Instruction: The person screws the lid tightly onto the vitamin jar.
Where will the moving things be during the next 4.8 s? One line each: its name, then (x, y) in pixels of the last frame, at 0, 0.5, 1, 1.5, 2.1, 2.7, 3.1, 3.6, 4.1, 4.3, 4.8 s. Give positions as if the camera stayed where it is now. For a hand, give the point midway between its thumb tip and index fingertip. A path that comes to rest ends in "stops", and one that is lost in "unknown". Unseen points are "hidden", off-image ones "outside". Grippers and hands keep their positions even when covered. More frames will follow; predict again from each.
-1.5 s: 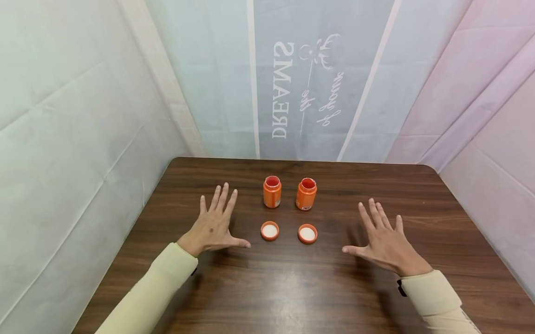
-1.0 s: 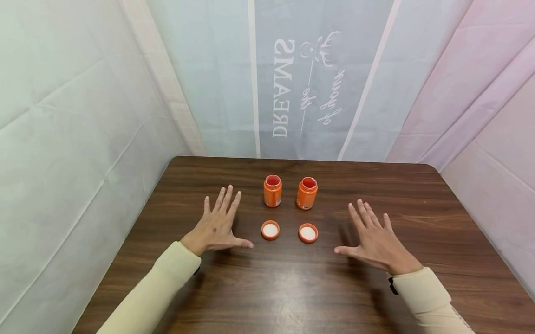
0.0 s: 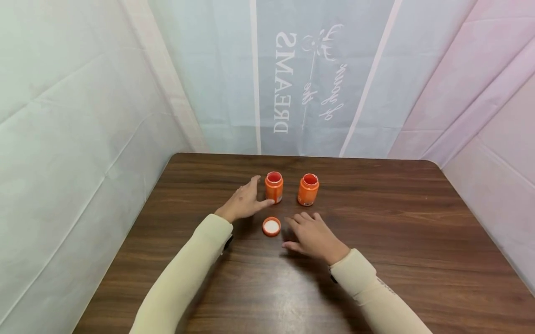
orange vitamin jar: (274, 188) (274, 188) (273, 185) (273, 193) (277, 212) (275, 219) (277, 215) (278, 216) (278, 218) (278, 218) (280, 223)
orange lid with white liner: (271, 226) (271, 226) (269, 223) (272, 225) (298, 215) (296, 212) (294, 209) (291, 212) (292, 215) (293, 215) (294, 219)
left hand: (270, 189) (278, 182) (278, 180) (278, 188) (283, 210) (285, 218) (288, 217) (293, 217) (294, 219) (294, 220) (296, 226)
right hand: (289, 234) (274, 228) (273, 229) (276, 231) (301, 218) (297, 214) (296, 211) (293, 212) (294, 215) (294, 217) (296, 224)

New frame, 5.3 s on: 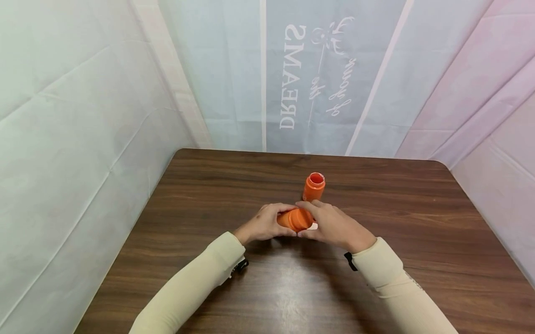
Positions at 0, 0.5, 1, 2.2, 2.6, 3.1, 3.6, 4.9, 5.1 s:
orange lid with white liner: (302, 219) (301, 214) stops

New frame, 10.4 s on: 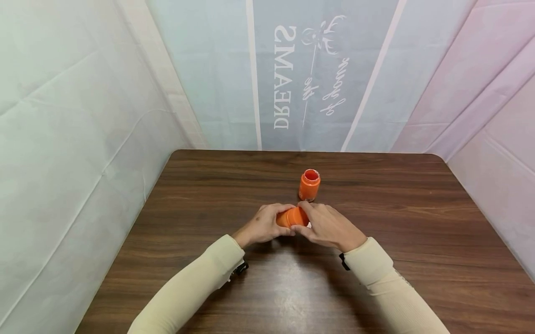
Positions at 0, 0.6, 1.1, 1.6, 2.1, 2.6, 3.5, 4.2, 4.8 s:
orange vitamin jar: (284, 220) (280, 219) (272, 217) (263, 205) (256, 196) stops
orange lid with white liner: (298, 217) (291, 214) (273, 203) (261, 192) (254, 183) (253, 181) hidden (254, 182) (254, 182)
left hand: (301, 222) (293, 220) (279, 211) (265, 200) (257, 191) (256, 188) (278, 193) (311, 184) (315, 181)
right hand: (300, 223) (295, 218) (277, 208) (266, 195) (259, 186) (257, 182) (292, 212) (316, 228) (315, 229)

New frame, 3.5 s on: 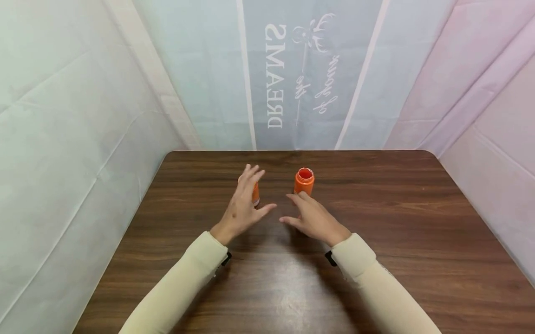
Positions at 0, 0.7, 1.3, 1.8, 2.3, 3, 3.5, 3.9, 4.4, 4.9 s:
orange vitamin jar: (304, 183) (304, 183) (305, 183) (303, 190) (295, 205) (289, 215) (289, 220) stops
orange lid with white liner: (304, 223) (304, 223) (307, 222) (307, 225) (318, 218) (312, 215) (309, 218) (305, 217) stops
left hand: (273, 190) (305, 181) (310, 178) (308, 186) (302, 202) (297, 219) (300, 224) stops
right hand: (287, 209) (313, 226) (311, 227) (310, 229) (321, 223) (314, 218) (309, 220) (307, 221) (305, 222) (303, 220)

